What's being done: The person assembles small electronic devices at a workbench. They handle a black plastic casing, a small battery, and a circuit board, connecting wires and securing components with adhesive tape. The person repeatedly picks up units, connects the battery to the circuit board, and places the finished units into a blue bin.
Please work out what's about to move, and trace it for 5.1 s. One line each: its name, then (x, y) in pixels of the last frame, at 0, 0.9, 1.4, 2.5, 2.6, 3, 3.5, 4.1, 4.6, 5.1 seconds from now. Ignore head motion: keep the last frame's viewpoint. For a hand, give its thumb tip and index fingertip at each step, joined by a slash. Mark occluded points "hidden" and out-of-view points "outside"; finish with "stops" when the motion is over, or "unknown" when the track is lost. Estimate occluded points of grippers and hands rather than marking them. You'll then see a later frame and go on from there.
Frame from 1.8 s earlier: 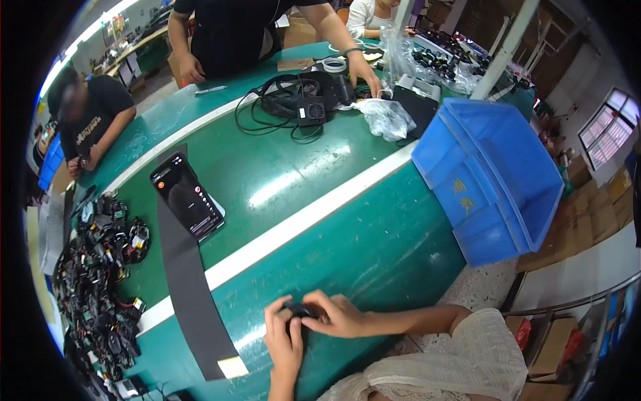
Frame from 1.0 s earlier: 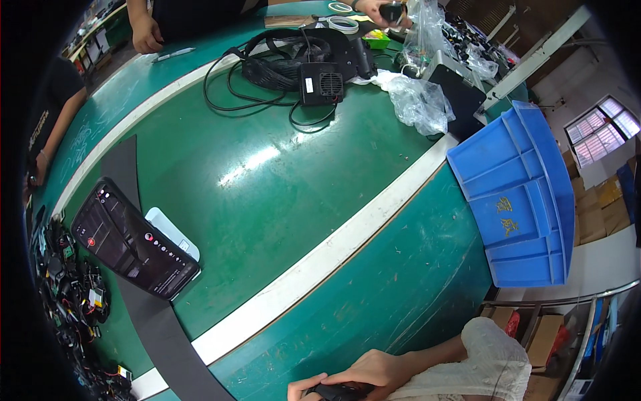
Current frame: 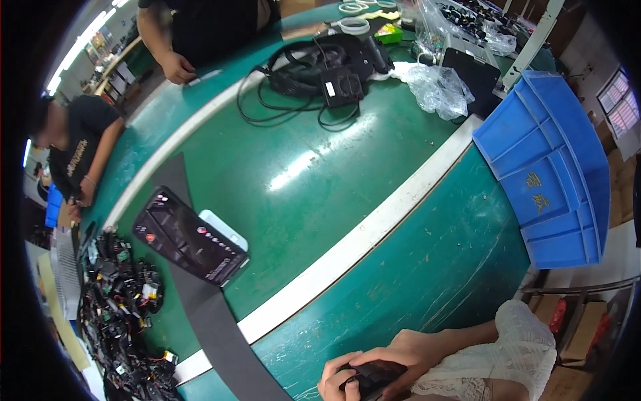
black plastic device casing: (375, 379) (353, 360) (328, 366) outside outside outside outside (334, 356) (343, 382) (350, 393)
small silver and yellow battery: hidden hidden hidden (386, 361) (398, 376) (408, 390) (397, 371) (373, 276) (365, 318) (360, 338)
left hand: (355, 378)/(351, 368) (321, 347)/(321, 340) (296, 363)/(298, 353) outside/(283, 400) outside outside outside (322, 351)/(307, 351) (337, 375)/(319, 376) outside
right hand: (389, 393)/(354, 359) (357, 352)/(342, 338) (362, 355)/(350, 339) (388, 361)/(388, 339) (397, 372)/(405, 356) (399, 378)/(417, 376) (393, 361)/(408, 364) (378, 279)/(373, 271) (368, 315)/(367, 307) (366, 334)/(363, 324)

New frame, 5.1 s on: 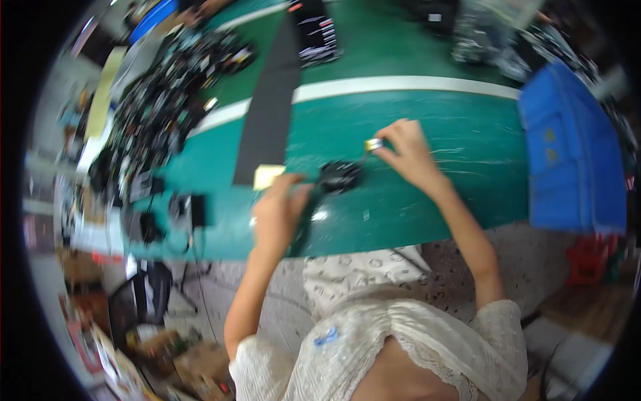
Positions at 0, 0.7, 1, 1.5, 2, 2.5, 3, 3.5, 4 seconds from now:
small black foam tape strip: hidden hidden hidden hidden hidden (237, 184) (260, 207) (395, 213) (396, 106)
left hand: (301, 190)/(298, 179) (249, 176)/(246, 170) (246, 177)/(246, 173) (249, 179)/(249, 169) (245, 189)/(245, 178) (241, 191)/(238, 192) (264, 214)/(255, 216) (378, 215)/(378, 206) (366, 194)/(370, 181)
right hand: (380, 151)/(383, 139) (369, 153)/(377, 141) (369, 152)/(378, 141) (368, 152)/(377, 140) (370, 152)/(378, 141) (374, 151)/(381, 139) (372, 149)/(379, 130) (394, 222)/(399, 211) (392, 148)/(403, 108)

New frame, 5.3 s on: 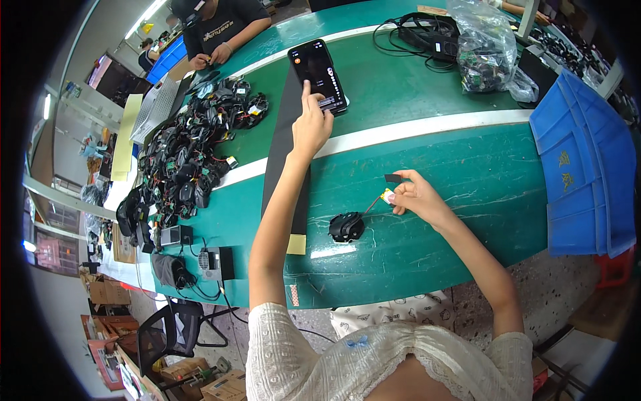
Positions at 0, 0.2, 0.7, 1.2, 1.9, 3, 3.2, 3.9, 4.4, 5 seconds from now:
black plastic device casing: (347, 227) (347, 227) (354, 243) (356, 248) stops
small silver and yellow battery: (389, 196) (387, 198) (393, 276) (375, 271) (382, 278) (391, 272) (391, 275) (402, 272) (400, 271) (406, 274)
small black foam tape strip: (394, 177) (396, 177) (414, 256) (428, 272) (407, 288) (405, 278) (406, 271) (427, 250) (424, 251) (431, 248)
left hand: (325, 111)/(318, 100) (332, 137)/(325, 126) (396, 290)/(392, 279) (377, 275)/(369, 278) (386, 290)/(377, 274) (392, 286)/(380, 277) (389, 285)/(377, 275) (398, 277)/(396, 269) (398, 277)/(393, 277) (406, 286)/(397, 272)
right hand: (391, 198)/(393, 175) (391, 200)/(392, 177) (396, 280)/(415, 251) (430, 273)/(427, 265) (406, 293)/(406, 281) (402, 281)/(401, 271) (405, 276)/(406, 266) (411, 262)/(430, 242) (412, 263)/(426, 242) (418, 260)/(432, 240)

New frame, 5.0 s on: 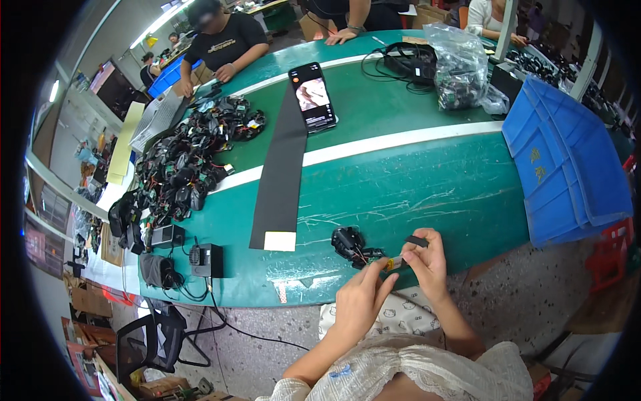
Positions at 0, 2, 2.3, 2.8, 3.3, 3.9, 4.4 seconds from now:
small silver and yellow battery: (394, 264) (376, 264) (376, 264) (379, 261) (379, 262) (378, 262) (384, 258)
small black foam tape strip: (417, 241) (389, 255) (388, 256) (388, 258) (389, 257) (393, 258) (400, 256)
left hand: (394, 278)/(386, 264) (379, 268)/(375, 252) (380, 270)/(373, 250) (382, 272)/(374, 249) (383, 274)/(375, 251) (382, 272)/(376, 248) (385, 269)/(378, 247)
right hand: (404, 253)/(416, 234) (384, 259)/(384, 249) (386, 260)/(385, 251) (385, 259)/(384, 253) (386, 258)/(386, 253) (386, 262)/(387, 255) (386, 259)/(393, 248)

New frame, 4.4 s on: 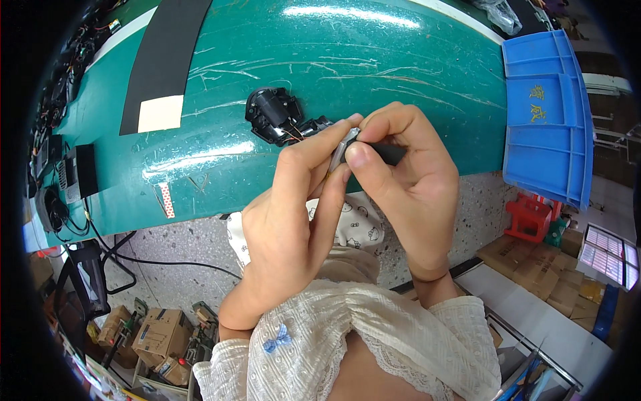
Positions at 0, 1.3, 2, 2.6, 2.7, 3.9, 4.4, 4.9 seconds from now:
small silver and yellow battery: (343, 149) (317, 136) (325, 137) (324, 128) (322, 126) (319, 122) (317, 126) (313, 126)
small black foam tape strip: (378, 152) (340, 141) (341, 142) (331, 147) (330, 146) (313, 134) (308, 136) (304, 136)
left hand: (338, 169)/(333, 127) (304, 149)/(312, 122) (310, 138)/(331, 125) (321, 148)/(320, 88) (329, 153)/(320, 82) (309, 146)/(311, 105) (304, 146)/(310, 116) (306, 146)/(308, 119)
right hand: (348, 154)/(364, 133) (341, 152)/(352, 130) (342, 157)/(350, 135) (338, 154)/(348, 136) (339, 151)/(345, 135) (326, 146)/(334, 138) (325, 146)/(331, 144) (324, 143)/(331, 143)

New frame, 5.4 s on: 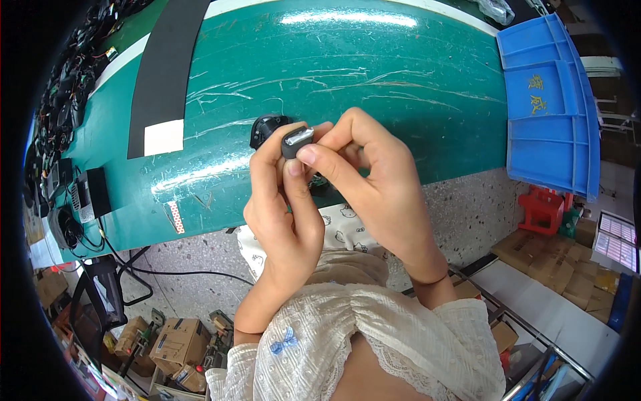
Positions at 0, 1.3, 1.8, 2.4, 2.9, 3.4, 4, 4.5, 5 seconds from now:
black plastic device casing: (269, 130) (269, 130) (269, 130) (269, 130) (306, 142) (307, 141) (301, 142) (319, 140) (319, 147)
small silver and yellow battery: (298, 139) (320, 148) (329, 151) (324, 149) (409, 125) (404, 157) (391, 162) (379, 167) (368, 184)
small black foam tape strip: (290, 149) (310, 154) (319, 157) (318, 153) (414, 126) (407, 157) hidden hidden hidden
left hand: (292, 159)/(294, 128) (305, 162)/(298, 140) (315, 161)/(308, 142) (311, 157)/(304, 142) (289, 174)/(281, 115) (298, 166)/(313, 119) (279, 166)/(283, 124) (290, 169)/(288, 136) (288, 184)/(280, 164)
right hand: (308, 156)/(319, 152) (325, 161)/(319, 143) (334, 159)/(338, 140) (326, 154)/(335, 141) (408, 133)/(420, 113) (402, 165)/(406, 143) (345, 142)/(347, 126) (361, 118)/(353, 112) (362, 136)/(358, 126)

